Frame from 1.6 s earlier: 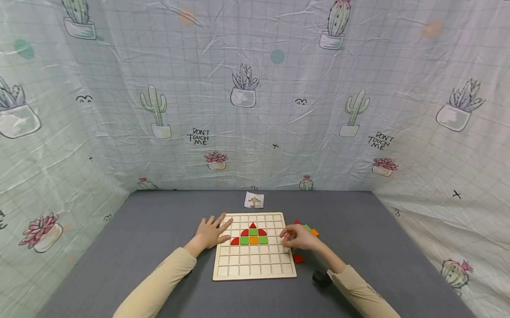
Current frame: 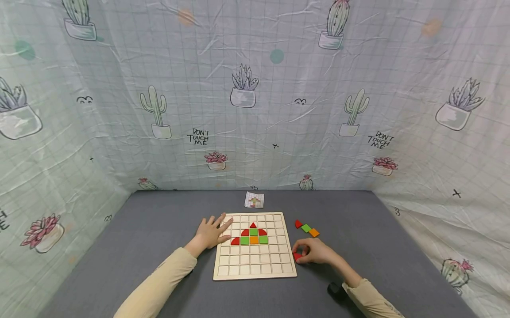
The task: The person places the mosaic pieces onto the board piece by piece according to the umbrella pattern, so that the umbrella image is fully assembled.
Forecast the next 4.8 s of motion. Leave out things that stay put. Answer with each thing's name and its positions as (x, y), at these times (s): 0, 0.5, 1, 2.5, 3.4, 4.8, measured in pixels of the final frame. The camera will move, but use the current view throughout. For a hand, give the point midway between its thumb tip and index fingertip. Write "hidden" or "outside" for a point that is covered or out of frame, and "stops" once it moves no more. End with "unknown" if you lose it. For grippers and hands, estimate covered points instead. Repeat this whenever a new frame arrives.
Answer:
red quarter-circle mosaic piece: (297, 256) (302, 251) (302, 253) (280, 241) (273, 240) (273, 240)
right hand: (294, 259) (299, 253) (301, 256) (279, 243) (270, 241) (273, 240)

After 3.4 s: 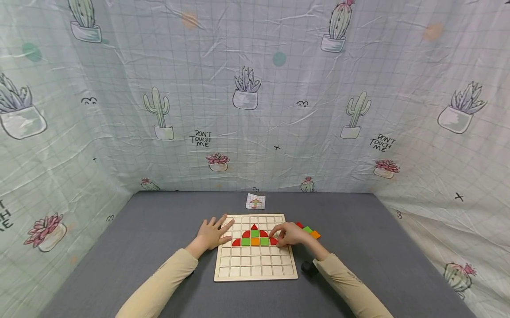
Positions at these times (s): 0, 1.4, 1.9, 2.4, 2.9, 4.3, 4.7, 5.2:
right hand: (271, 243) (274, 241) (289, 236) (304, 233) (307, 228) (310, 227) (311, 226) (311, 223)

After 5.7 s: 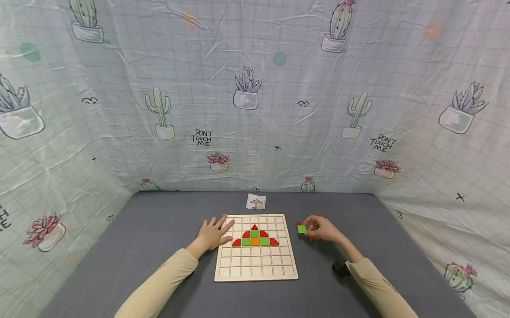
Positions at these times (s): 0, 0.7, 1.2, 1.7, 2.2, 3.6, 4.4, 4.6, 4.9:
green square mosaic piece: (302, 229) (282, 240) (266, 246) (259, 249) stops
right hand: (303, 231) (283, 241) (269, 249) (261, 252) (259, 252) (267, 247) (300, 238) (308, 237) (314, 237)

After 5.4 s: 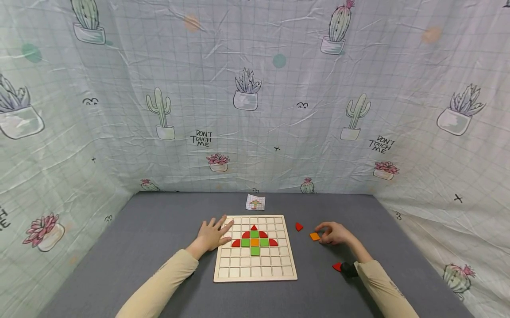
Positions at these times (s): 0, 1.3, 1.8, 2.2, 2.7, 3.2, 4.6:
orange square mosaic piece: (315, 237) (312, 236) (300, 241) (287, 250) (271, 255) (261, 260) (255, 260)
right hand: (316, 238) (315, 238) (303, 243) (289, 251) (274, 259) (264, 263) (258, 262)

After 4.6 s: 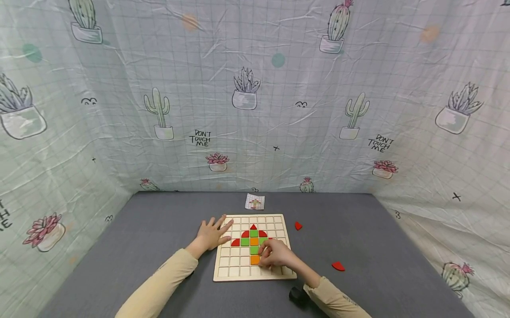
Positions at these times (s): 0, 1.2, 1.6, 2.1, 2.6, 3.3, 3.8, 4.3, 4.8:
red quarter-circle mosaic piece: (338, 266) (338, 266) (338, 266) (337, 265) (337, 265) (324, 260) (313, 257) (312, 257) (306, 253)
right hand: (258, 262) (280, 254) (298, 254) (321, 259) (334, 264) (323, 263) (312, 255) (313, 259) (305, 256)

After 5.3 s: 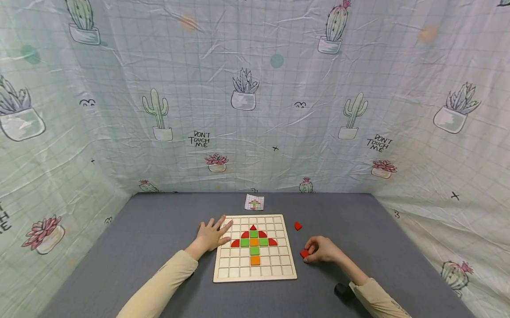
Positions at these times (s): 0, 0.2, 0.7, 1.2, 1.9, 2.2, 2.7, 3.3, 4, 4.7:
red quarter-circle mosaic piece: (304, 254) (302, 254) (287, 257) (271, 264) (259, 271) (259, 271) (257, 271) stops
right hand: (304, 257) (302, 257) (287, 262) (272, 268) (260, 273) (260, 272) (257, 272) (254, 272) (276, 245) (298, 226)

